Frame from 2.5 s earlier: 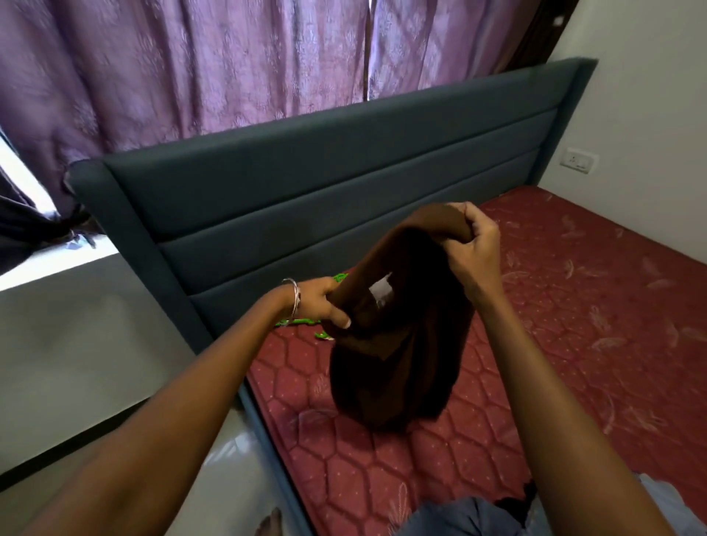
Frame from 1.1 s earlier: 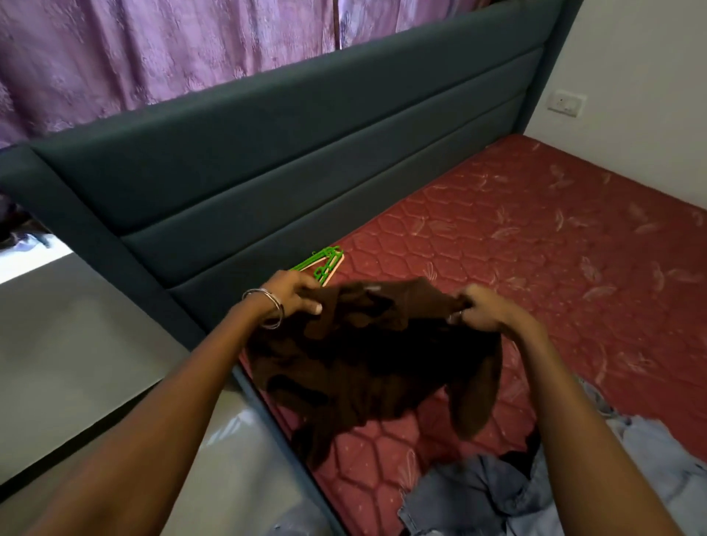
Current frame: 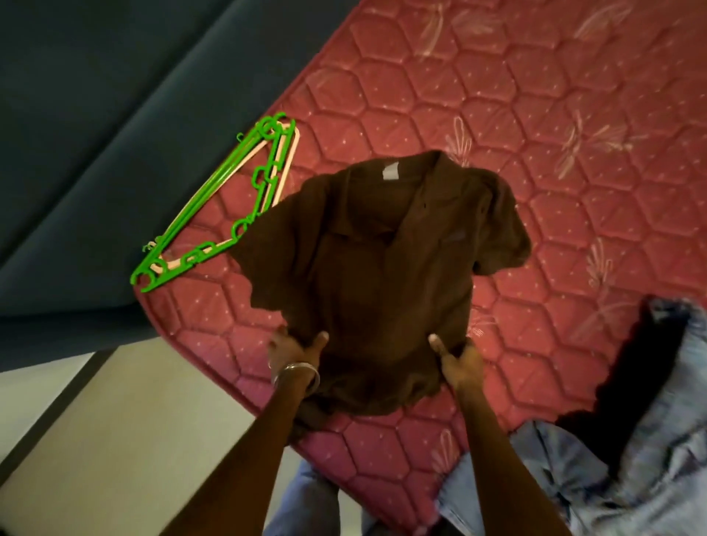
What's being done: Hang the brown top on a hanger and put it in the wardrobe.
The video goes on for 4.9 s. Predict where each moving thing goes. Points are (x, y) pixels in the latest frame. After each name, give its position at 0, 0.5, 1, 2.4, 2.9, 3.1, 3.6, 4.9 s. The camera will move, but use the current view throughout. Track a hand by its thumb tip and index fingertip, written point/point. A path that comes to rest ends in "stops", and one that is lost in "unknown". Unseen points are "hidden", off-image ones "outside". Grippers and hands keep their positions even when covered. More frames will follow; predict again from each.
brown polo shirt: (381, 287) (375, 288) (376, 336) (393, 367) stops
peach plastic hanger: (249, 193) (249, 193) (249, 193) (249, 193) (249, 193) (211, 198) (223, 171) (449, 460)
bunch of green hangers: (226, 204) (226, 204) (226, 204) (207, 194) (216, 193) (210, 186) (213, 193) (234, 209)
left hand: (328, 336)/(291, 334) (303, 346)/(296, 333) (312, 489)/(285, 457) (216, 271)/(214, 277) (213, 259)/(208, 261) (205, 232)/(197, 228) (205, 241)/(196, 234) (397, 370)/(409, 373)
right hand: (430, 336)/(444, 342) (453, 385)/(461, 345) (475, 490)/(486, 470) (299, 271)/(308, 247) (316, 246)/(308, 239) (283, 259)/(299, 254) (332, 193)/(325, 198) (462, 322)/(455, 323)

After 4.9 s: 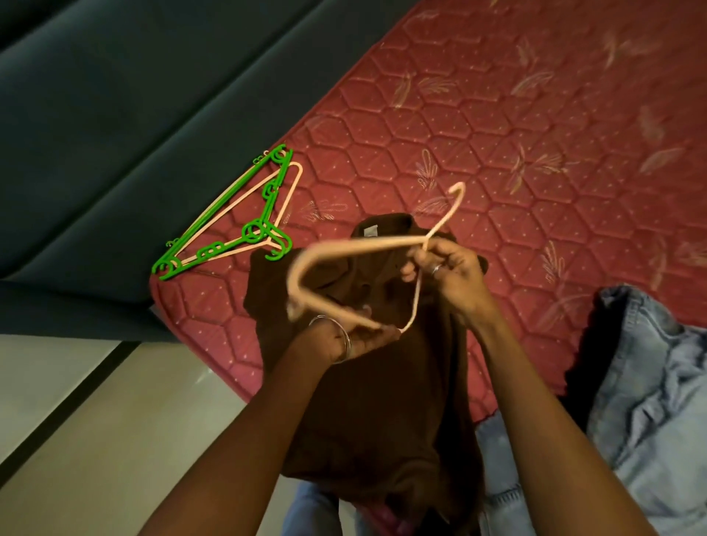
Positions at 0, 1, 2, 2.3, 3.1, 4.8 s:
brown polo shirt: (381, 381) (376, 358) (374, 351) (375, 350) (374, 359) (384, 334)
peach plastic hanger: (376, 276) (357, 170) (359, 168) (374, 217) (394, 219) (384, 189)
left hand: (371, 320)/(381, 322) (324, 209)/(317, 209) (336, 191)/(337, 184) (298, 185)/(300, 181) (298, 197)/(297, 196) (339, 251)/(320, 243)
right hand: (413, 256)/(407, 254) (388, 184)/(382, 178) (397, 168)/(389, 174) (401, 194)/(399, 208) (424, 210)/(418, 224) (422, 202)/(433, 205)

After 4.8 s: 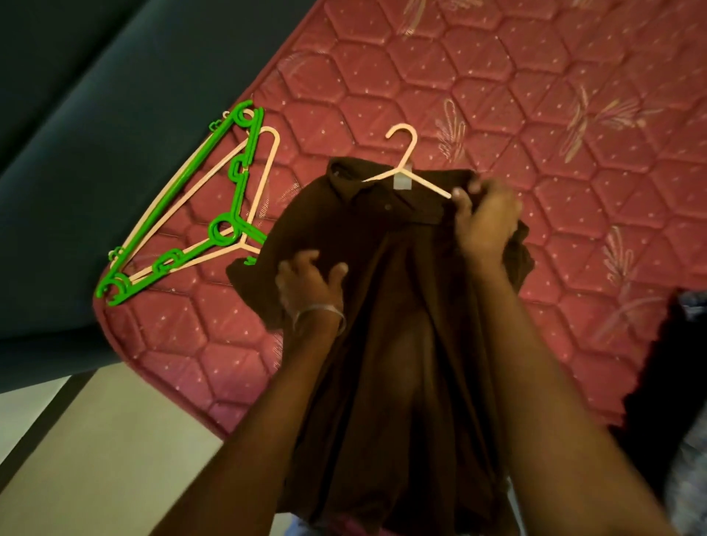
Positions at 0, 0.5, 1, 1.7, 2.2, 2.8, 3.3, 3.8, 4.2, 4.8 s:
brown polo shirt: (398, 337) (391, 351) (372, 404) (370, 422) (368, 418) (368, 417) (366, 415) (371, 412) (366, 403) (366, 403)
peach plastic hanger: (402, 179) (380, 275) stops
left hand: (342, 267)/(315, 255) (324, 378)/(348, 326) (324, 473)/(313, 448) (377, 358)/(373, 349) (372, 357)/(373, 356) (373, 358)/(375, 355) (372, 348)/(372, 352) (374, 350)/(362, 334) (377, 330)/(379, 317) (393, 309)/(385, 304)
right hand: (458, 194)/(471, 196) (468, 382)/(468, 367) (416, 465)/(423, 454) (386, 368)/(394, 369) (382, 365)/(383, 375) (388, 372)/(382, 374) (380, 367)/(380, 364) (410, 351)/(402, 353) (406, 338)/(409, 344) (401, 328)/(401, 333)

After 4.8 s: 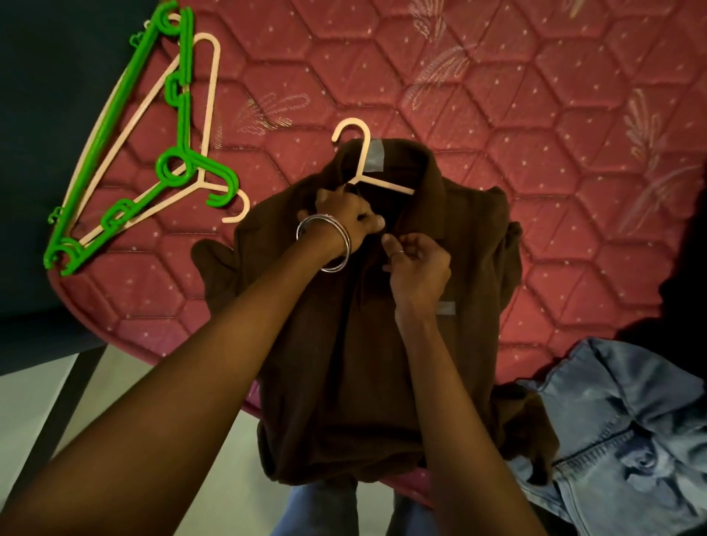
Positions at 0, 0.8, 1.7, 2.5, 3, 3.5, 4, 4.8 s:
brown polo shirt: (365, 326) (359, 319) (362, 319) (369, 321) (365, 327) (354, 522) hidden hidden
peach plastic hanger: (361, 181) (361, 181) (361, 181) (368, 183) (386, 159) outside hidden hidden
left hand: (380, 217)/(370, 217) (393, 214)/(383, 215) (379, 221)/(375, 224) (314, 203)/(301, 172) (267, 250)/(257, 217) outside unknown
right hand: (390, 234)/(392, 241) (399, 238)/(396, 232) (375, 239)/(382, 230) (401, 185)/(402, 161) (379, 150)/(376, 150) unknown

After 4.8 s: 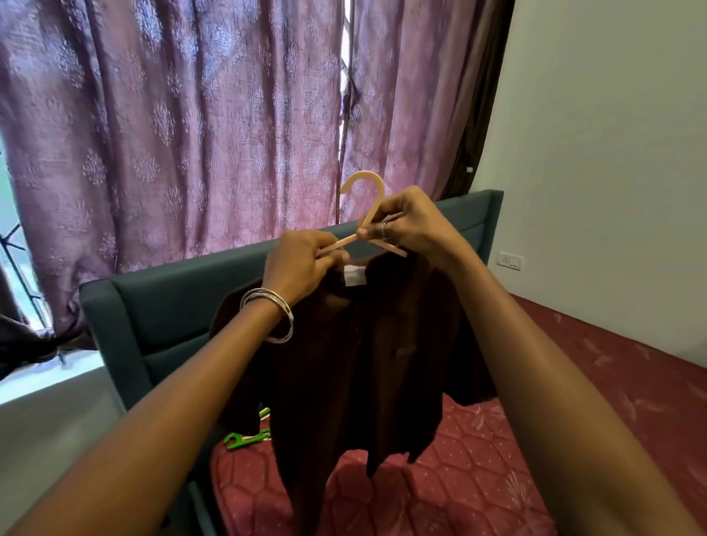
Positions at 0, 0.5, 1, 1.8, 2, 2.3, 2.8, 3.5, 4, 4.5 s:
brown polo shirt: (353, 359) (344, 357) (355, 369) (212, 383) (21, 403) outside hidden hidden hidden hidden
peach plastic hanger: (365, 234) (342, 227) (358, 236) (150, 191) outside outside hidden hidden hidden hidden
left hand: (348, 254)/(346, 255) (334, 227)/(331, 232) (354, 235)/(351, 243) (131, 184)/(123, 203) outside unknown
right hand: (356, 236)/(358, 226) (458, 318)/(457, 312) (423, 276)/(418, 270) (243, 211)/(222, 205) (25, 176)/(16, 165) outside unknown

